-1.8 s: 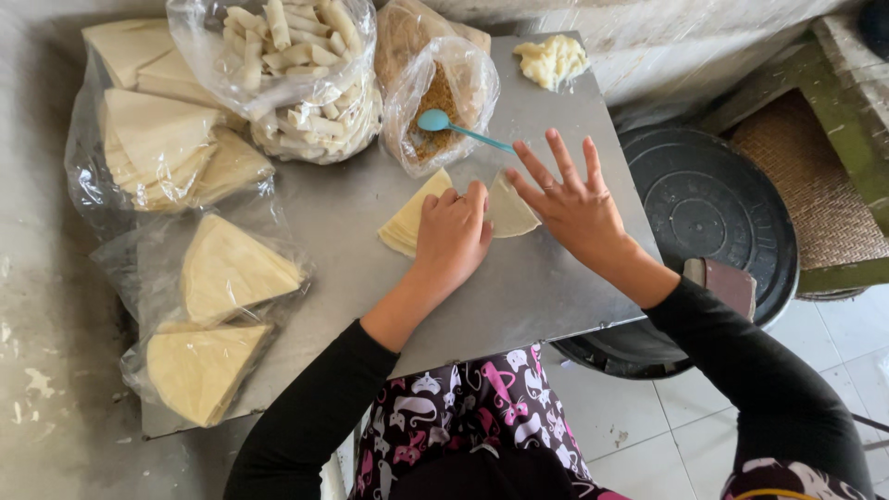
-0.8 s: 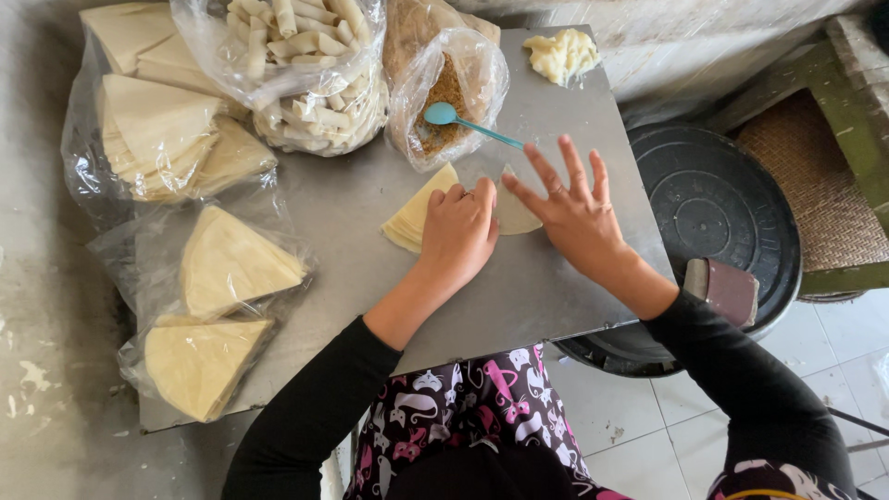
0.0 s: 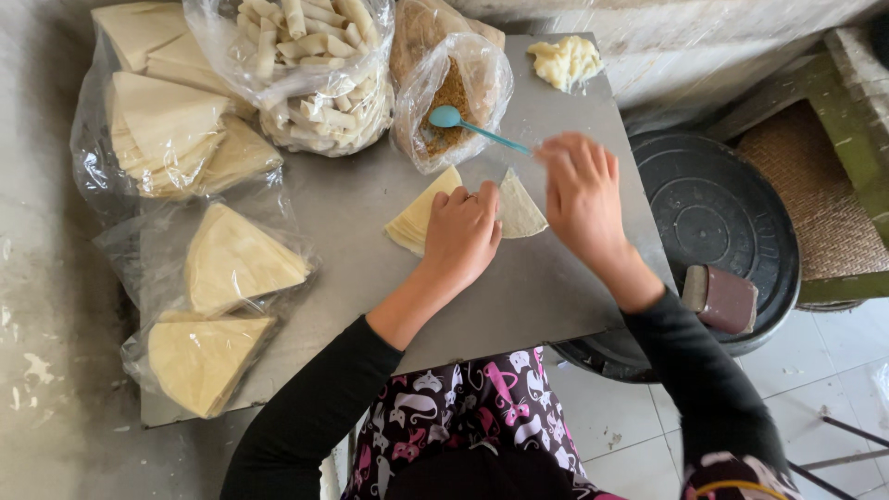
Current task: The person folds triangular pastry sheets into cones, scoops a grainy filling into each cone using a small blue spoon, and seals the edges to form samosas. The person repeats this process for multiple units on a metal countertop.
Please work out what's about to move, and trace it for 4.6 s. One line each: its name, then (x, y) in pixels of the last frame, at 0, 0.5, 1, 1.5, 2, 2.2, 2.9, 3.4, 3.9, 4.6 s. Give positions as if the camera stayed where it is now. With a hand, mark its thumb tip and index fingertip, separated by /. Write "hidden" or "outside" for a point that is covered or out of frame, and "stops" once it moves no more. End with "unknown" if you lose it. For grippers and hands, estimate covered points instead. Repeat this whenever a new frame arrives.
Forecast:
small blue plastic spoon: (472, 128) (468, 129) (464, 149) (481, 145) (548, 218) (547, 221) (473, 124) (462, 134) stops
left hand: (494, 223)/(492, 207) (492, 226)/(490, 212) (493, 227)/(491, 207) (495, 226)/(489, 198) (499, 229)/(489, 200) (507, 232)/(489, 202) (512, 237)/(493, 205) (509, 244)/(503, 209) (507, 216)/(502, 216) (507, 221)/(499, 216)
right hand: (547, 182)/(534, 156) (499, 152)/(496, 137) (492, 162)/(487, 154) (523, 161)/(509, 160) (584, 233)/(572, 226) (582, 239)/(572, 227) (521, 150)/(520, 122) (532, 220)/(548, 211) (525, 230)/(526, 211) (531, 209)/(535, 203)

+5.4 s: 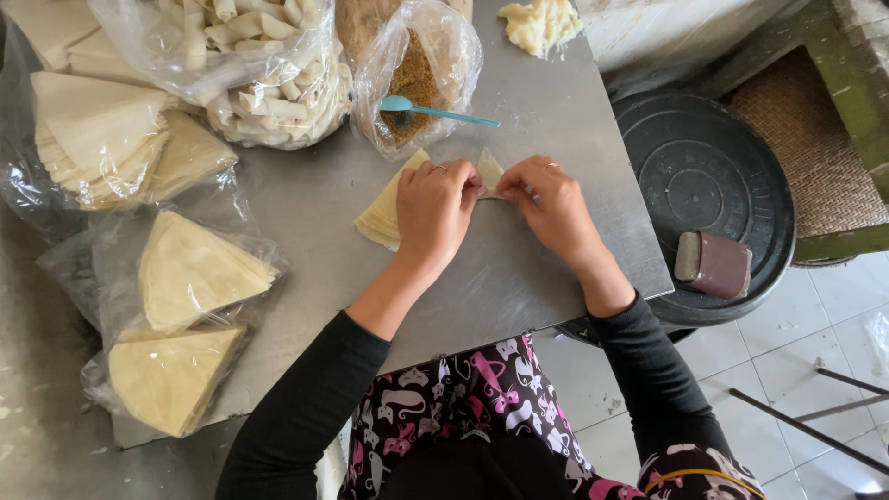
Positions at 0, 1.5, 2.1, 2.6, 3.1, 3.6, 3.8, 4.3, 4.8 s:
triangular pastry sheet: (490, 182) (485, 170) (480, 157) outside hidden hidden hidden hidden hidden
triangular pastry sheet: hidden hidden hidden hidden hidden (420, 181) (458, 151) (511, 152) (505, 187)
left hand: (481, 188)/(473, 188) (470, 172)/(469, 158) (465, 162)/(469, 144) (493, 212)/(497, 212) (356, 141)/(363, 127) (386, 134)/(382, 119) (422, 143)/(418, 125) (464, 158)/(467, 151) (468, 166)/(467, 161)
right hand: (507, 191)/(512, 179) (504, 186)/(492, 159) (504, 158)/(484, 131) (431, 2)/outside (404, 200)/(396, 179) (422, 184)/(422, 175) (474, 139)/(476, 132) (524, 135)/(526, 128) (505, 180)/(505, 171)

